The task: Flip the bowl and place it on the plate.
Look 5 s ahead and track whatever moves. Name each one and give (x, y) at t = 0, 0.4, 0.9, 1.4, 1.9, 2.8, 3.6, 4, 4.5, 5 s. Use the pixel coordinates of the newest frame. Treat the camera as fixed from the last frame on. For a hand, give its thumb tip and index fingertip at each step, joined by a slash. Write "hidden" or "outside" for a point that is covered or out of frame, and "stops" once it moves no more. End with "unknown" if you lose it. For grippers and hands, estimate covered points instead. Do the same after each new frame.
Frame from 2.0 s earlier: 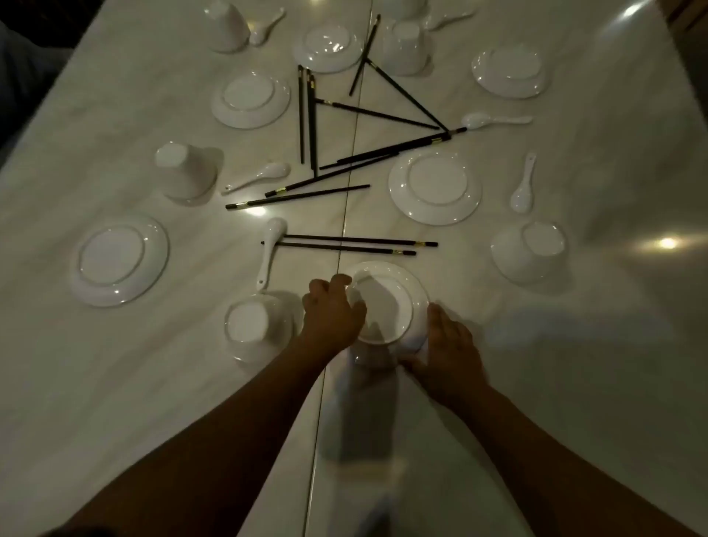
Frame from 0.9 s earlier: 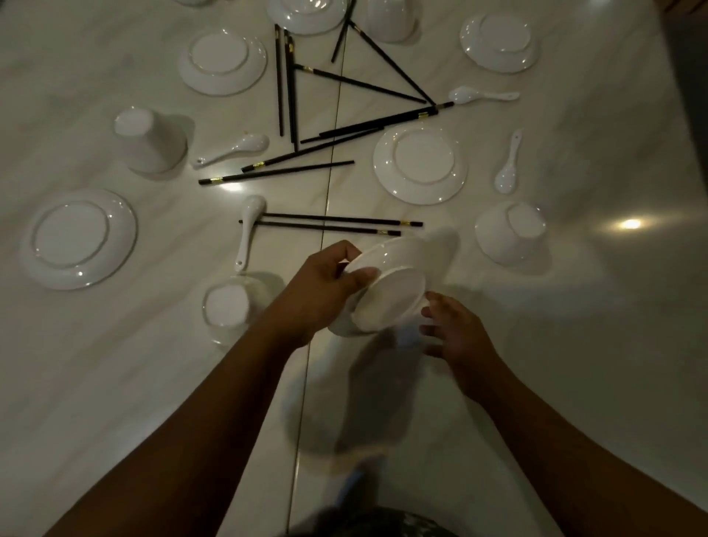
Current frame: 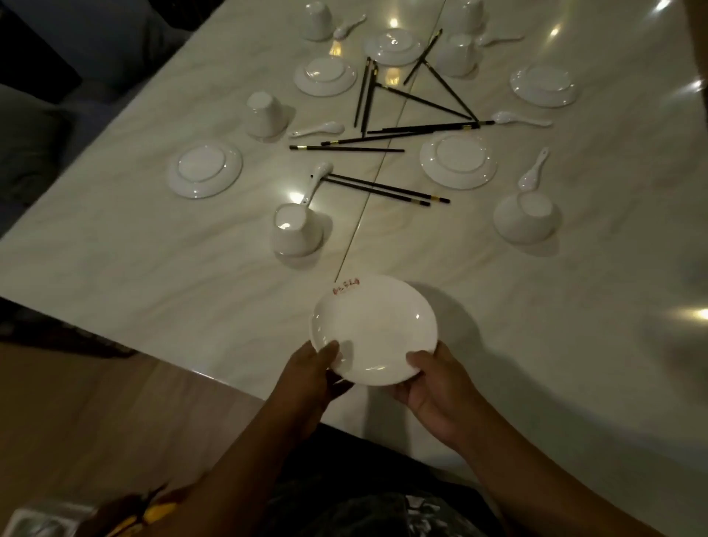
white plate with red lettering: (375, 330) (333, 318) (332, 300) stops
white cup-shaped bowl: (295, 229) (295, 229) (295, 229) (295, 229) (299, 229) (263, 216) (292, 222) (292, 225) (290, 218) (290, 218)
white ceramic spoon: (316, 180) (316, 180) (316, 180) (316, 180) (316, 180) (316, 180) (316, 180) (316, 180) (318, 179) (325, 150)
left hand: (336, 342)/(342, 332) (289, 304)/(301, 300) (286, 282)/(296, 283) (294, 278)/(295, 279) (301, 236)/(308, 200) (261, 208)/(258, 184) (268, 208)/(277, 206) (264, 209)/(276, 212) (278, 232)/(274, 190) (274, 231)/(276, 191)
right hand: (401, 358)/(401, 330) (381, 321)/(376, 314) (376, 304)/(370, 300) (380, 300)/(376, 302) (365, 258)/(373, 246) (324, 200)/(328, 208) (317, 189)/(309, 206) (322, 194)/(319, 212) (300, 185)/(317, 193) (316, 160)/(317, 169)

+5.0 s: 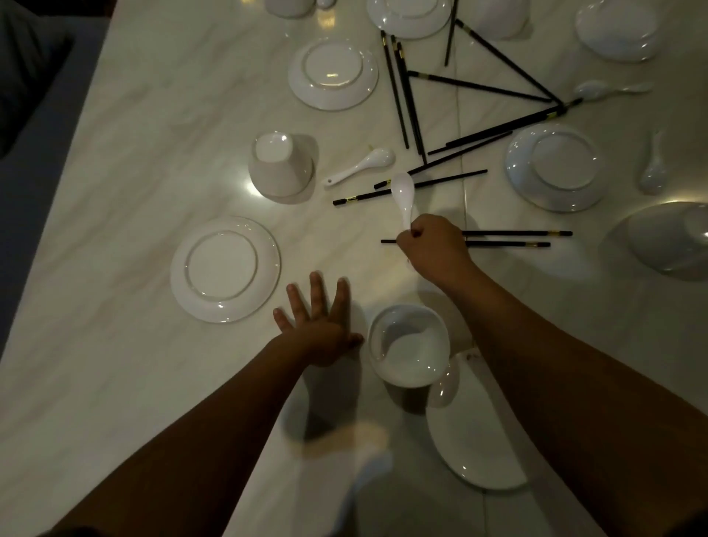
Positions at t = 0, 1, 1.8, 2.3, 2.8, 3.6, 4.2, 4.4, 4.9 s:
white ceramic spoon: (406, 210) (414, 366) hidden hidden (387, 337) stops
black chopstick with gold band: (466, 244) (466, 244) (463, 243) (461, 249) (462, 242) (485, 254) (483, 417) (486, 426) (489, 415)
black chopstick with gold band: (487, 234) (487, 234) (483, 233) (496, 217) (541, 243) (569, 296) (527, 418) (511, 428) (494, 412)
left hand: (366, 340)/(343, 278) (341, 383)/(328, 342) (487, 269)/(477, 256) (502, 238)/(486, 244) (479, 248)/(476, 243) (507, 274)/(493, 279) (496, 445)/(495, 456) (496, 457)/(491, 459) (497, 446)/(495, 455)
right hand: (402, 232)/(408, 246) (423, 382)/(423, 405) (542, 233)/(529, 227) (545, 228)/(542, 227) (582, 287)/(583, 285) (599, 347)/(592, 346) (534, 463)/(528, 465) (523, 470)/(523, 484) (503, 460)/(501, 460)

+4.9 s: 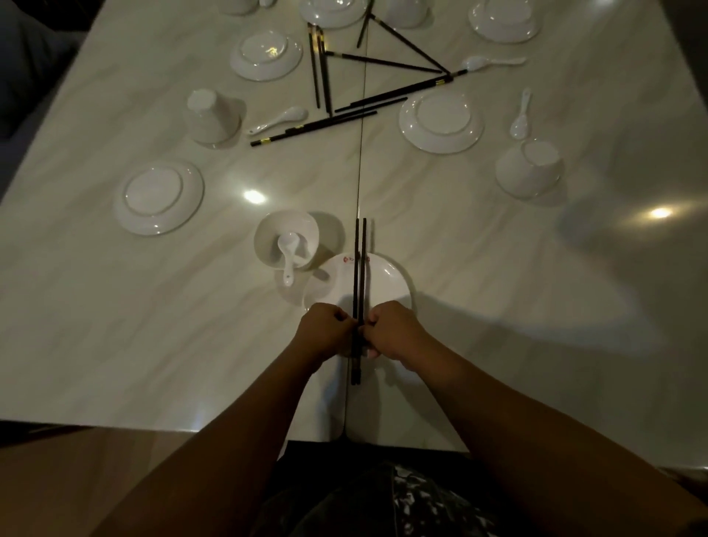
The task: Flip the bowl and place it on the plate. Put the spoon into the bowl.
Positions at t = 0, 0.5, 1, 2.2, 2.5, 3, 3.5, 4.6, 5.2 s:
left hand: (354, 319)/(354, 329) (351, 316)/(345, 319) (351, 325)/(349, 312) outside outside outside outside (515, 85)/(490, 98) (407, 123)/(399, 147)
right hand: (359, 331)/(362, 337) (354, 330)/(354, 332) (398, 334)/(406, 320) outside outside outside outside (503, 86)/(473, 80) (481, 111)/(438, 88)

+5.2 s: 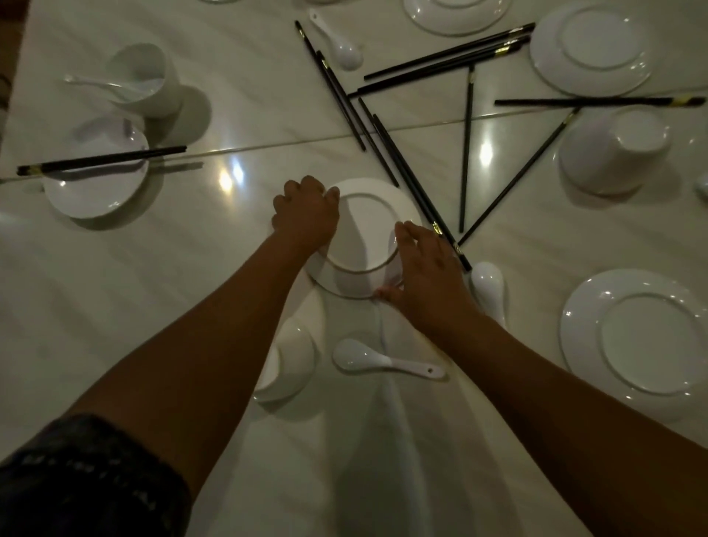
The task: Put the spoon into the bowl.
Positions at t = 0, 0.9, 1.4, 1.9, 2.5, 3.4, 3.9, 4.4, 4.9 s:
white plate with red lettering: (363, 237) (363, 215) (275, 456) outside outside (290, 515) (294, 508) (297, 514) (297, 514)
white cup-shaped bowl: (281, 359) (281, 359) (281, 359) (281, 359) (281, 359) (281, 359) (281, 359) (271, 362) (244, 366)
left hand: (333, 186)/(316, 190) (334, 161)/(350, 164) outside outside outside outside/(211, 511) (207, 534)/(214, 508) (262, 401)/(241, 341) (239, 402)/(221, 324)
right hand: (372, 291)/(400, 218) (384, 267)/(413, 216) (368, 447)/(347, 425) outside outside outside outside/(356, 532) (326, 418)/(322, 396) (304, 400)/(305, 377)

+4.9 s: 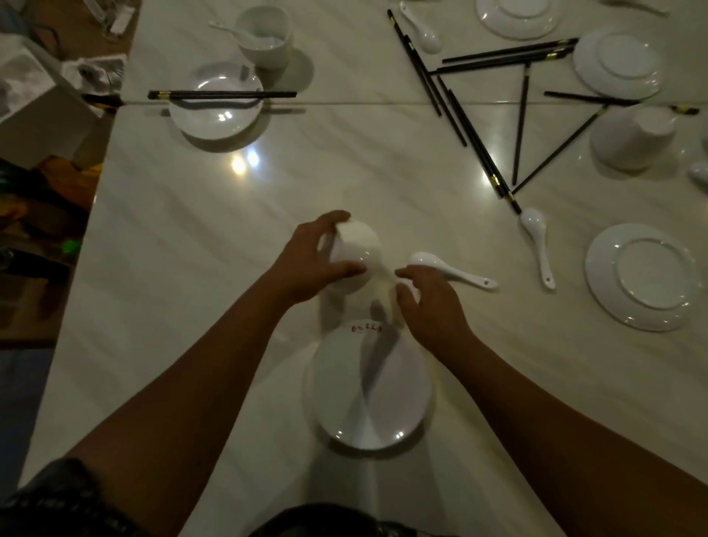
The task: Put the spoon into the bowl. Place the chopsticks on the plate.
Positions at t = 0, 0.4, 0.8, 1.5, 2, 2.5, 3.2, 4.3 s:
white cup-shaped bowl: (351, 256) (302, 287) (281, 315) stops
white ceramic spoon: (451, 272) (451, 272) (451, 272) (451, 272) (430, 282) (293, 328) (282, 338) (284, 331)
left hand: (363, 267)/(347, 214) (251, 278)/(288, 281) (231, 308)/(245, 314) (231, 309)/(237, 299) (237, 345)/(227, 309) (229, 366)/(225, 330) (228, 391)/(225, 356) (484, 207)/(475, 198)
right hand: (401, 281)/(396, 270) (350, 246)/(314, 263) (311, 286)/(304, 292) (370, 278)/(386, 256) (424, 290)/(425, 270) (285, 328)/(289, 321) (282, 333)/(283, 316) (533, 185)/(529, 190)

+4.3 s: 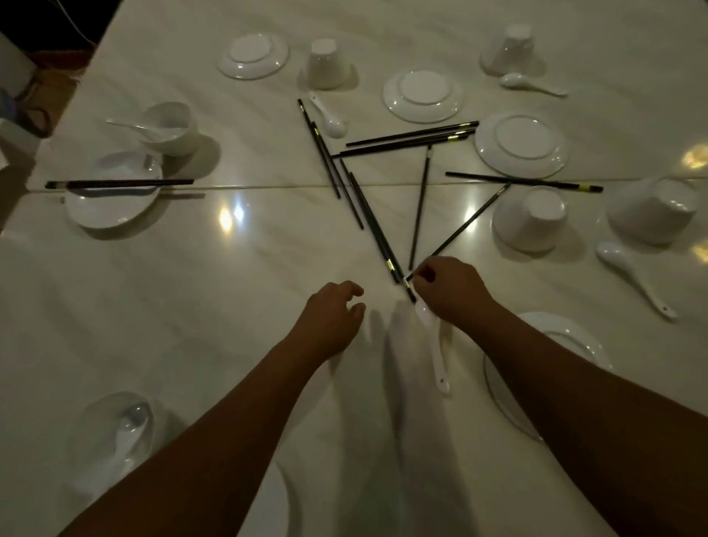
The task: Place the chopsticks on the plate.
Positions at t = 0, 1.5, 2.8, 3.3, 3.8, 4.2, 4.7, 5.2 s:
black chopstick with gold band: (373, 228) (340, 307) (218, 503) (220, 505) (214, 497) stops
black chopstick with gold band: (384, 238) (386, 293) (222, 518) (217, 516) (220, 498) stops
white plate: (551, 365) (551, 365) (551, 365) (551, 365) (551, 365) (541, 371) (534, 370) (612, 411)
left hand: (363, 302)/(360, 288) (339, 343)/(341, 334) outside outside/(200, 536) outside/(377, 519) (550, 393)/(517, 361) (535, 331)/(490, 324) (657, 406)/(654, 415)
right hand: (416, 276)/(417, 280) (384, 304)/(394, 319) (218, 532)/outside (208, 527)/(213, 536) outside/(456, 525) (594, 436)/(615, 377) (603, 436)/(622, 359) (696, 479)/outside

